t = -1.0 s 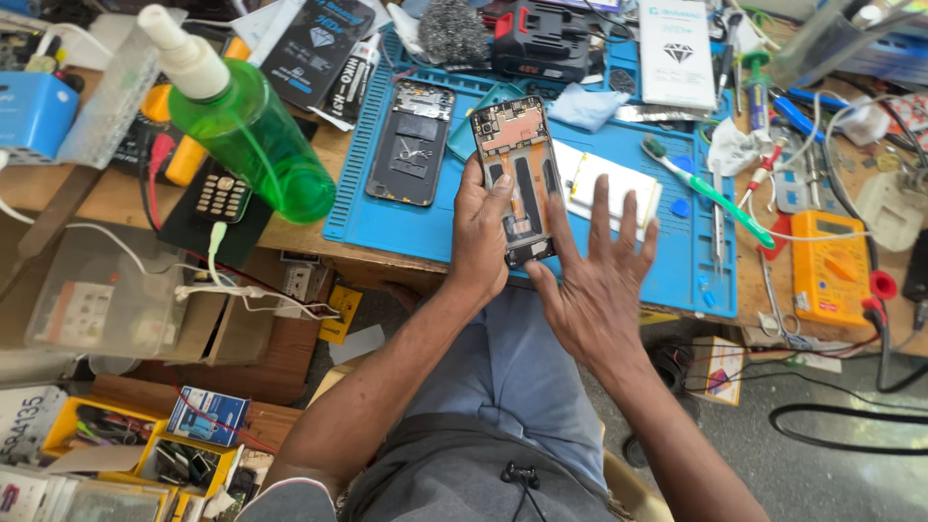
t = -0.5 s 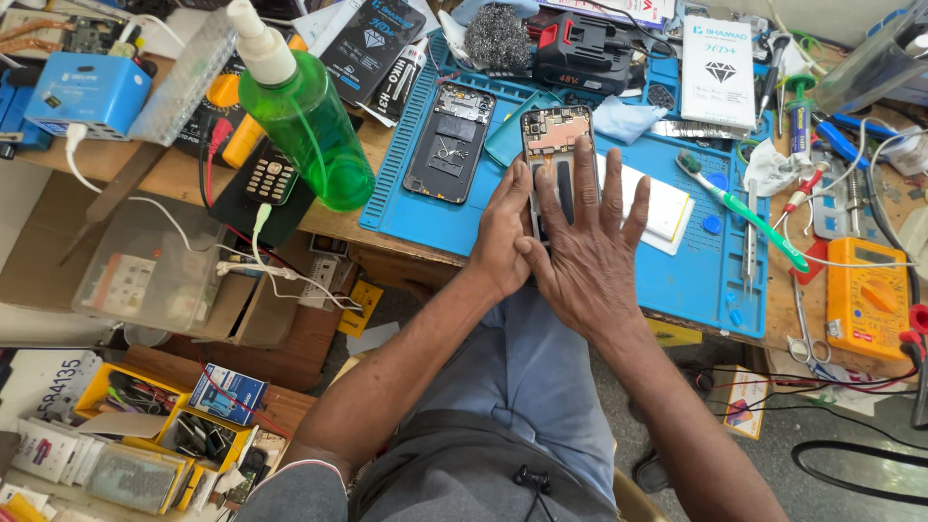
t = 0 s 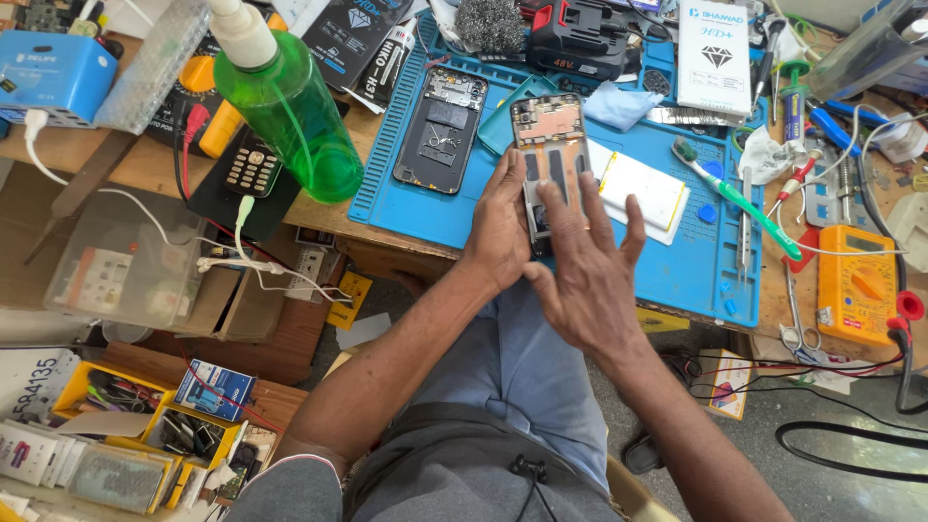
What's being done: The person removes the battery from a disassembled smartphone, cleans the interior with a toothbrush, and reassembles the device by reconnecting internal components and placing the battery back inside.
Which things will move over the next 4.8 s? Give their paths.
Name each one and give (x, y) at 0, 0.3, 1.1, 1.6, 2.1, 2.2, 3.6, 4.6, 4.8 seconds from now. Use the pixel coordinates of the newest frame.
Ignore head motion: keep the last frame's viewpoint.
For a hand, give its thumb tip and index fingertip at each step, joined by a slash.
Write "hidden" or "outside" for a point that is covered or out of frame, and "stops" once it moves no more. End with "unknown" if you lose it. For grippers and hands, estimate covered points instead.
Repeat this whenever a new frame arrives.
opened smartphone chassis: (554, 171) (545, 178) (547, 180) (544, 187) (549, 177) (550, 177) (552, 187) (559, 188) (558, 182)
white phone battery with yellow edges: (642, 193) (642, 193) (652, 196) (759, 180) (579, 183) (573, 189) (556, 200) stops
left hand: (513, 154)/(543, 140) (526, 165)/(541, 139) (535, 191)/(529, 128) (522, 175)/(528, 130) (526, 176)/(530, 120) (524, 175)/(528, 120) (557, 183)/(545, 131) (556, 181)/(555, 144) (542, 173)/(552, 142)
right hand: (525, 264)/(552, 187) (522, 274)/(552, 193) (642, 240)/(668, 166) (825, 199)/(777, 146) (601, 187)/(618, 142) (594, 190)/(603, 150) (573, 198)/(601, 153) (579, 186)/(597, 140) (573, 187)/(575, 155)

